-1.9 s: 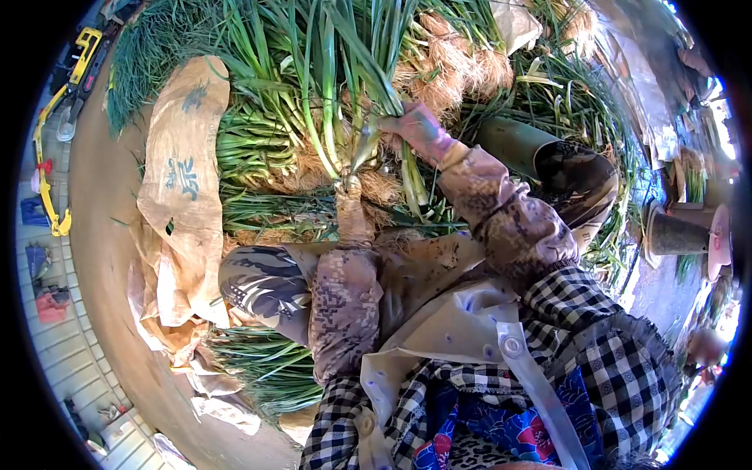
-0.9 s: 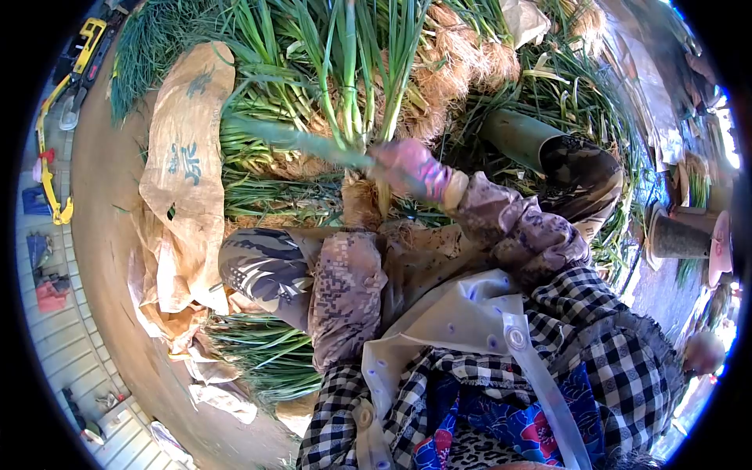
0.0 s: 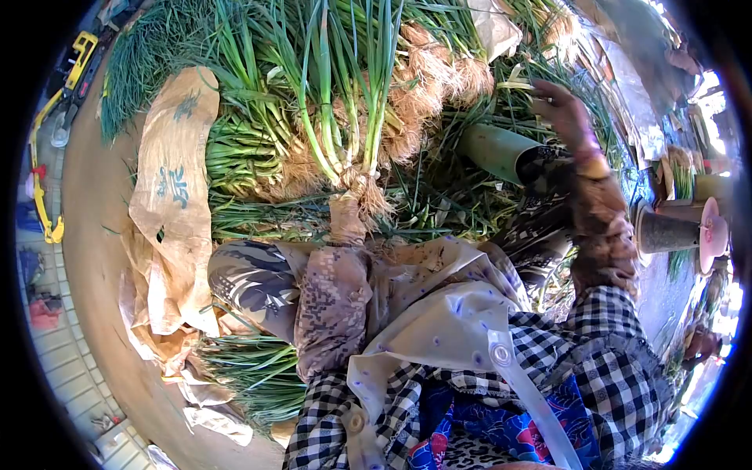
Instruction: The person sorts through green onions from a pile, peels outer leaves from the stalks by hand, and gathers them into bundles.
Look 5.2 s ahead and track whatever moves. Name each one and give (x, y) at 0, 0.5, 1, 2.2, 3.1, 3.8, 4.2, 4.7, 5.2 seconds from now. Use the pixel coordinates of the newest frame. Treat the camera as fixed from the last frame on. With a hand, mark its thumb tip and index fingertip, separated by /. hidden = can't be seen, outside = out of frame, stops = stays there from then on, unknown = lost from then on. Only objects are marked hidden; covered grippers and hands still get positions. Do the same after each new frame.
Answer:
bunch of green onions: (347, 123) (350, 127) (364, 128) (338, 128) (341, 126) (336, 136) (340, 128) (342, 129) (355, 132)
left hand: (360, 177)/(368, 175) (376, 188)/(369, 172) (382, 179)/(380, 171) (342, 181)/(347, 175) (332, 176)/(349, 178) (332, 190)/(340, 183) (345, 180)/(349, 175) (348, 178)/(352, 168) (370, 185)/(359, 175)
right hand: (534, 103)/(534, 84) (358, 89)/(357, 70) (382, 101)/(378, 100) (389, 242)/(388, 239) (535, 102)/(532, 108) (346, 171)/(342, 164) (370, 146)/(378, 141) (375, 130)/(372, 127) (382, 120)/(379, 122)

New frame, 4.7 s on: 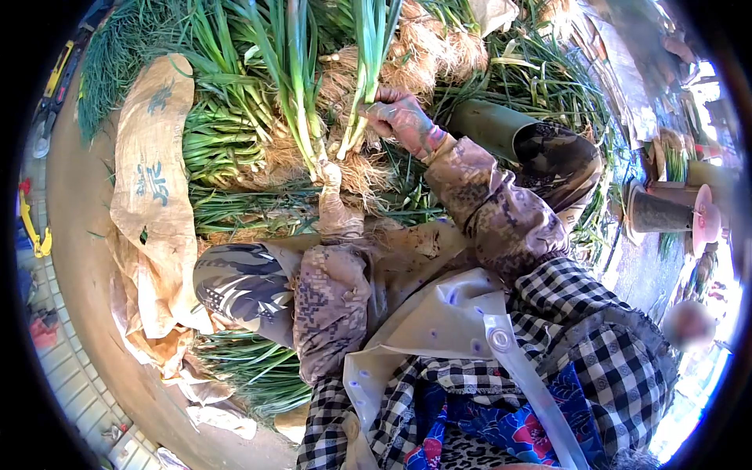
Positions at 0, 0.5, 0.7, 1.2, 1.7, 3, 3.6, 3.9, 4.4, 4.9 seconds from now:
bunch of green onions: (329, 112) (342, 114) (355, 109) (351, 113) (335, 105) (333, 107) (333, 110) (334, 108) (329, 107) (338, 108)
long onion leaf: hidden hidden hidden (392, 33) (497, 6) (469, 43) stops
left hand: (338, 166)/(341, 154) (361, 171)/(348, 159) (372, 176)/(356, 157) (379, 173)/(362, 162) (337, 163)/(343, 155) (355, 164)/(348, 157) (353, 171)/(347, 156) (341, 167)/(341, 155) (334, 167)/(338, 156) (347, 175)/(348, 168)
right hand: (365, 111)/(362, 108) (372, 100)/(369, 102) (379, 97)/(380, 96) (375, 128)/(382, 123) (564, 58)/(559, 52) (361, 149)/(365, 144) (419, 186)/(420, 174) (360, 161)/(365, 158) (333, 91)/(334, 92) (355, 89)/(364, 93)

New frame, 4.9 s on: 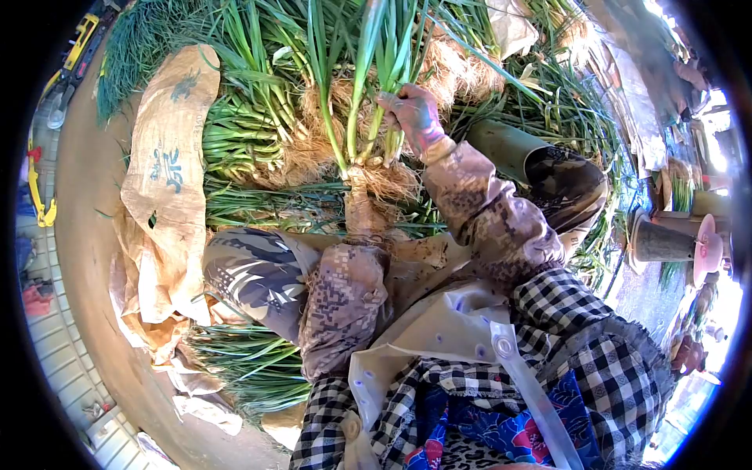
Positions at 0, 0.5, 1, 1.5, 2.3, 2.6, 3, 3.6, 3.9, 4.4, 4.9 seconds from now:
bunch of green onions: (362, 115) (363, 113) (365, 118) (363, 114) (353, 114) (356, 113) (389, 98) (387, 80) (350, 118) (366, 122) (376, 121)
left hand: (364, 180)/(365, 174) (367, 169)/(377, 166) (376, 177)/(368, 166) (368, 175)/(364, 165) (352, 180)/(352, 170) (360, 176)/(359, 168) (377, 195)/(367, 190) (310, 164)/(295, 140) (349, 168)/(360, 153) (383, 169)/(392, 158) (401, 186)/(394, 173)
right hand: (380, 99)/(388, 103) (403, 175)/(398, 169) (369, 122)/(364, 115) (626, 98)/(616, 92) (385, 252)/(381, 242) (417, 143)/(403, 129) (382, 129)/(375, 118) (385, 96)/(356, 80) (391, 99)/(369, 103) (402, 199)/(400, 192) (384, 109)/(393, 88)

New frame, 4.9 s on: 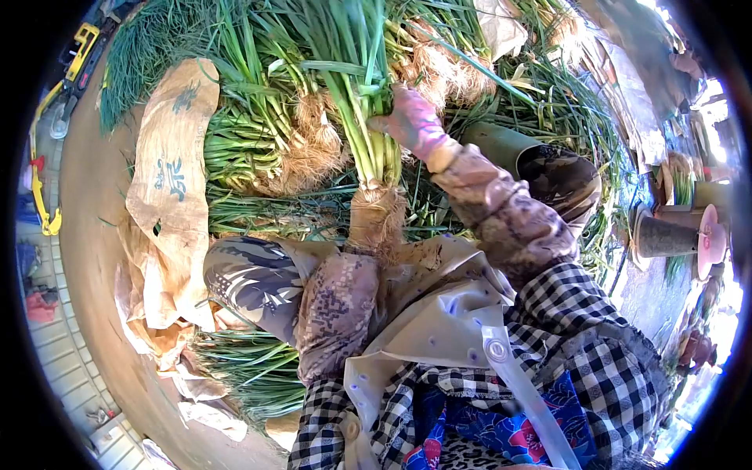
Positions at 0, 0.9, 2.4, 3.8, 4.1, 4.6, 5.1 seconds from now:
bunch of green onions: (367, 127) (341, 127) (339, 131) (354, 125) (358, 128) stops
left hand: (393, 189)/(387, 177) (366, 178)/(362, 168) (356, 189)/(347, 175) (368, 180)/(359, 168) (376, 189)/(370, 174) (375, 185)/(374, 164) (367, 184)/(365, 169)
right hand: (374, 115)/(383, 94) (403, 128)/(392, 121) (407, 85)/(401, 83) (438, 147)/(432, 129) (351, 109)/(353, 100) (357, 104)/(353, 86) (354, 109)/(346, 94)

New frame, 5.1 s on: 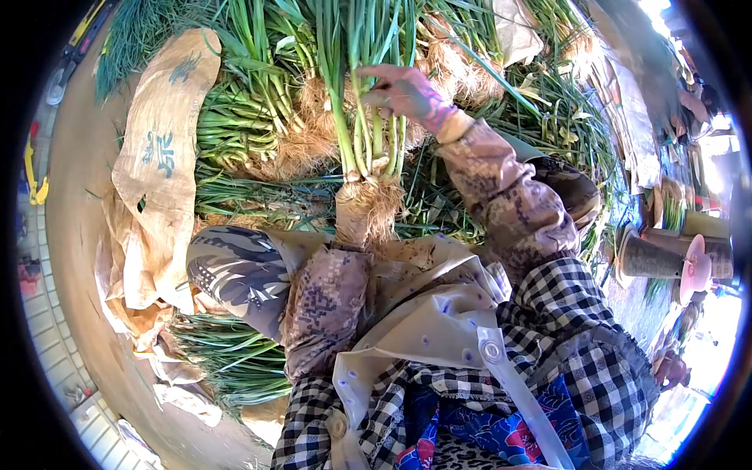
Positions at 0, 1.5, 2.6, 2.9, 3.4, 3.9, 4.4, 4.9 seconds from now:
bunch of green onions: (367, 123) (377, 112) (374, 131) (372, 123) (350, 123) (354, 130) (370, 126) (360, 122)
left hand: (371, 178)/(369, 162) (375, 179)/(376, 175) (376, 187)/(377, 173) (365, 186)/(364, 171) (349, 179)/(354, 175) (364, 183)/(360, 176) (360, 183)/(361, 165) (358, 178)/(358, 173)
right hand: (367, 98)/(359, 82) (375, 163)/(382, 160) (407, 131)/(394, 131) (378, 133)/(376, 126) (365, 144)/(365, 143) (362, 165)/(360, 158) (385, 135)/(380, 135) (400, 128)/(400, 124)

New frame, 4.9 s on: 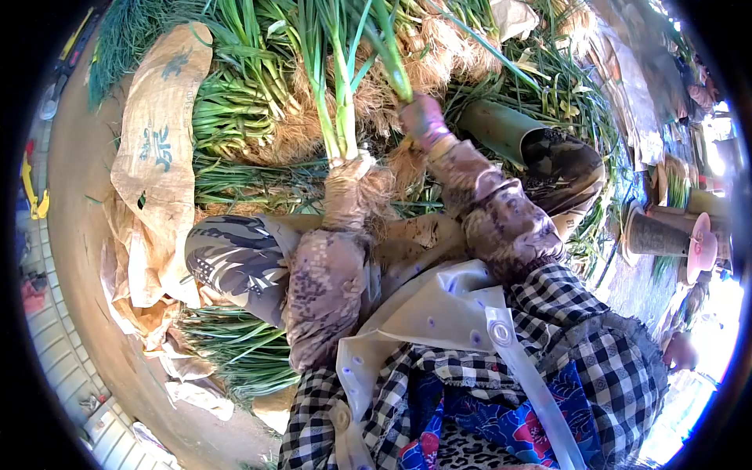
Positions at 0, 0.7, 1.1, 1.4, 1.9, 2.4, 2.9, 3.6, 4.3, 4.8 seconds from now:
bunch of green onions: (356, 100) (357, 105) (357, 108) (352, 106) (368, 91) (361, 82) (324, 69) (333, 83) (351, 79) (348, 76)
left hand: (356, 155)/(356, 151) (372, 169)/(373, 155) (379, 178)/(374, 165) (377, 167)/(370, 154) (414, 208)/(410, 189) (371, 82)/(389, 68) (338, 59)/(346, 65) (327, 80)/(349, 72) (347, 65)/(360, 61) (347, 65)/(359, 65)
right hand: (397, 105)/(397, 100) (393, 138)/(392, 115) (378, 235)/(375, 227) (431, 160)/(425, 132) (380, 152)/(377, 135) (403, 138)/(367, 135) (470, 195)/(461, 191) (366, 115)/(368, 88) (479, 97)/(466, 109) (489, 167)/(488, 135)

